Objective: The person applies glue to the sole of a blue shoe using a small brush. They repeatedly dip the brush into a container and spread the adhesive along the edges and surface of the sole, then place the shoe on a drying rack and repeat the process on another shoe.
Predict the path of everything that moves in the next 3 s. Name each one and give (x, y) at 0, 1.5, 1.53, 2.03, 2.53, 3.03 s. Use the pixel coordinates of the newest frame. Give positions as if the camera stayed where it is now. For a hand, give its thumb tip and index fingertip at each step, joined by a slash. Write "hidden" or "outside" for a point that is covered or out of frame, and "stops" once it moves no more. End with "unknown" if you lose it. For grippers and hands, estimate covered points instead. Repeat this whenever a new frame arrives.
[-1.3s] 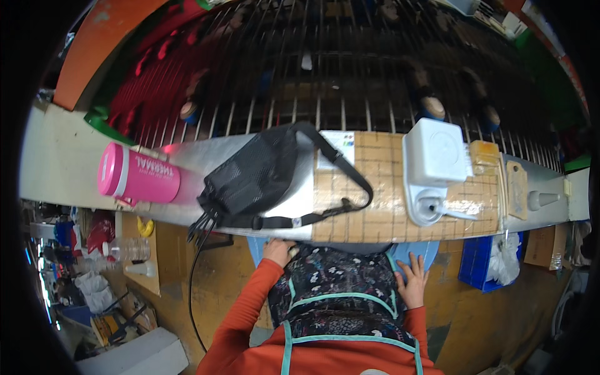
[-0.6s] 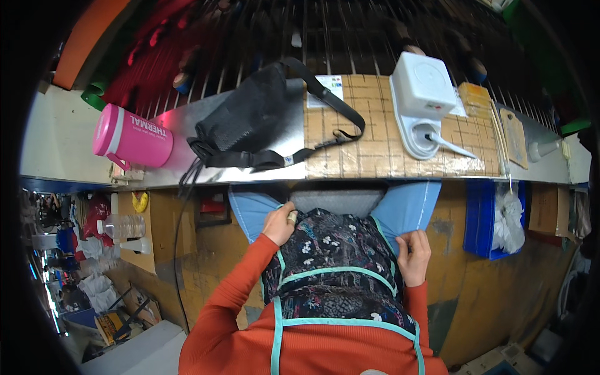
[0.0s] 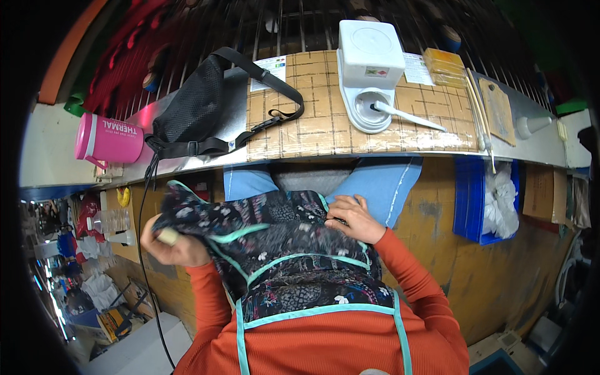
left hand: (158, 224)/(152, 216) (235, 197)/(239, 192) (235, 196)/(237, 192) (246, 213)/(238, 210) (245, 231)/(241, 231) (175, 124)/(176, 111)
right hand: (326, 226)/(330, 220) (368, 198)/(375, 193) (368, 194)/(374, 187) (380, 267)/(380, 267) (380, 262)/(381, 262) (281, 122)/(285, 122)

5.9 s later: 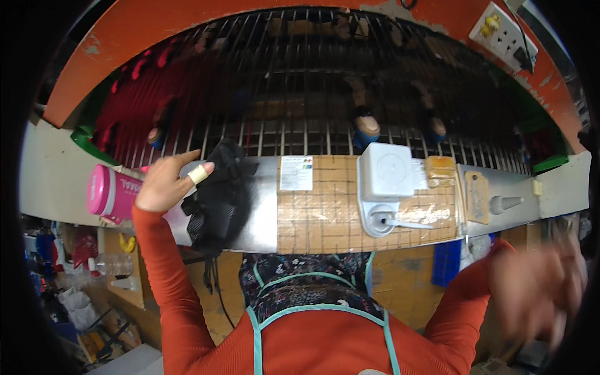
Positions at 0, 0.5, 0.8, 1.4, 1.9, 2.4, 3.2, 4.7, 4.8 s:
black-strapped sandal on blue last: (364, 116) (359, 113) (361, 112) (321, 214) (310, 210) (294, 221) (197, 202) (297, 212) (307, 214)
small white glue brush: (408, 224) (408, 224) (408, 224) (405, 224) (403, 224) (407, 227) (416, 229) (398, 236) (407, 222)
left hand: (217, 170)/(199, 148) (344, 181)/(356, 179) (321, 166)/(340, 161) (314, 238)/(329, 190) (303, 227)/(312, 191) (272, 252)/(276, 184) (179, 276)/(189, 161) (287, 203)/(278, 197) (301, 199)/(297, 195)
right hand: (526, 215)/(575, 199) (345, 130)/(358, 102) (351, 119)/(357, 96) (369, 244)/(386, 200) (403, 228)/(405, 224) (411, 234)/(414, 229) (418, 235)/(421, 231) (402, 235)/(401, 234) (409, 228)/(413, 224)

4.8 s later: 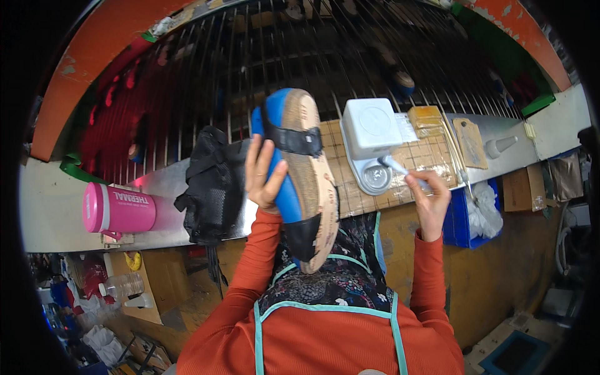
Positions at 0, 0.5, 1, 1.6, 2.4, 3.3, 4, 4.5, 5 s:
black-strapped sandal on blue last: (298, 178) (303, 171) (298, 166) (302, 168) (299, 165) (297, 166) (287, 165) stops
small white glue brush: (403, 171) (335, 149) (335, 97) (345, 107) (340, 119) (345, 111) (342, 187) (332, 161) (331, 153)
left hand: (289, 164)/(283, 159) (296, 162)/(293, 161) (292, 162)/(289, 161) (296, 162)/(295, 161) (294, 156)/(294, 153) (293, 150)/(286, 145) (285, 157)/(281, 155) (289, 164)/(292, 162) (287, 162)/(291, 161)
right hand: (407, 178)/(411, 174) (343, 159)/(342, 143) (343, 111)/(343, 94) (352, 119)/(351, 101) (356, 125)/(351, 111) (361, 122)/(356, 106) (347, 194)/(345, 182) (343, 175)/(343, 159) (346, 166)/(343, 151)

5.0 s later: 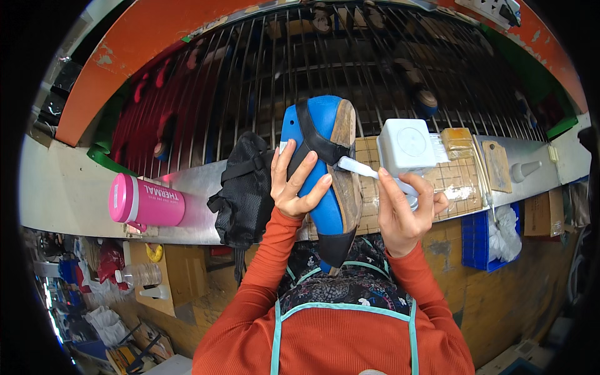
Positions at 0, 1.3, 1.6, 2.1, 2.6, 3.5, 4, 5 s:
black-strapped sandal on blue last: (326, 182) (322, 173) (320, 172) (325, 156) (326, 154) (333, 148) (336, 152) (334, 153)
small white glue brush: (369, 172) (372, 201) (370, 206) (386, 199) (383, 186) (387, 190) (395, 169) (383, 203)
left hand: (325, 175)/(331, 175) (321, 160)/(318, 155) (320, 156)/(313, 151) (321, 143)/(313, 132) (323, 142)/(318, 130) (328, 133)/(322, 112) (329, 136)/(326, 116) (330, 138)/(320, 114)
right hand: (382, 185)/(382, 171) (379, 207)/(378, 194) (379, 211)/(378, 199) (389, 206)/(388, 193) (390, 195)/(390, 182) (392, 196)/(392, 184) (400, 180)/(399, 168) (387, 207)/(387, 194)

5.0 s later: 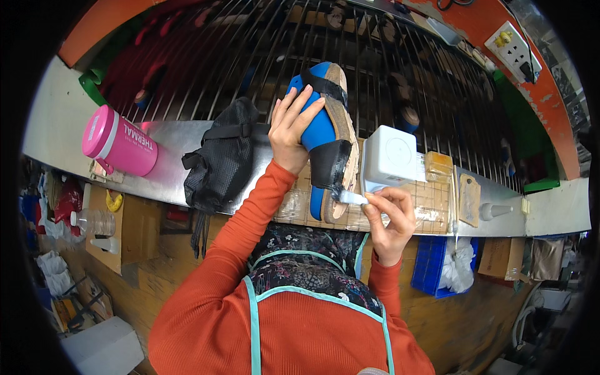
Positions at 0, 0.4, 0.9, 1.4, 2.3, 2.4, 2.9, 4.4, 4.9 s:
black-strapped sandal on blue last: (325, 141) (320, 152) (320, 167) (328, 163) (321, 153) (321, 152) (325, 148) (339, 159) (344, 164)
small white glue brush: (361, 200) (366, 220) (396, 213) (383, 211) (370, 202) (370, 202) (376, 197) (379, 184) (376, 165)
left hand: (325, 125)/(325, 99) (324, 137)/(313, 107) (324, 153)/(314, 124) (323, 149)/(325, 124) (314, 145)/(322, 121) (314, 145)/(322, 121) (316, 142)/(326, 115) (330, 150)/(331, 125) (331, 193)/(335, 154)
right hand: (364, 205)/(368, 192) (378, 217)/(380, 208) (397, 216)/(398, 215) (384, 220)/(385, 215) (373, 212)/(380, 201) (373, 212)/(380, 201) (379, 208)/(383, 197) (383, 194)/(388, 180) (385, 173)/(386, 157)

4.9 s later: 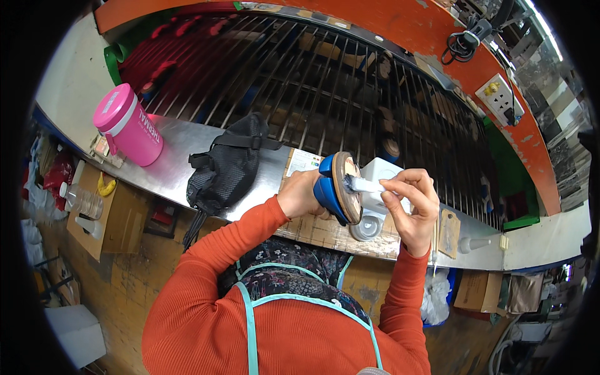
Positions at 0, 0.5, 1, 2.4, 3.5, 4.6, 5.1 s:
black-strapped sandal on blue last: (339, 187) (340, 198) (336, 210) (302, 207) (309, 195) (317, 194) (319, 199)
small white glue brush: (373, 187) (372, 183) (363, 193) (380, 242) (371, 217) (350, 167) (351, 190)
left hand: (324, 213)/(333, 178) (326, 245)/(342, 211) (323, 260)/(343, 233) (297, 235)/(298, 169) (288, 160)/(314, 163) (312, 187)/(318, 174) (314, 182)/(324, 177)
right hand: (380, 195)/(382, 181) (377, 190)/(379, 177) (367, 198)/(368, 188) (381, 245)/(383, 239) (374, 228)/(377, 223) (354, 180)/(359, 169) (356, 199)/(360, 187)

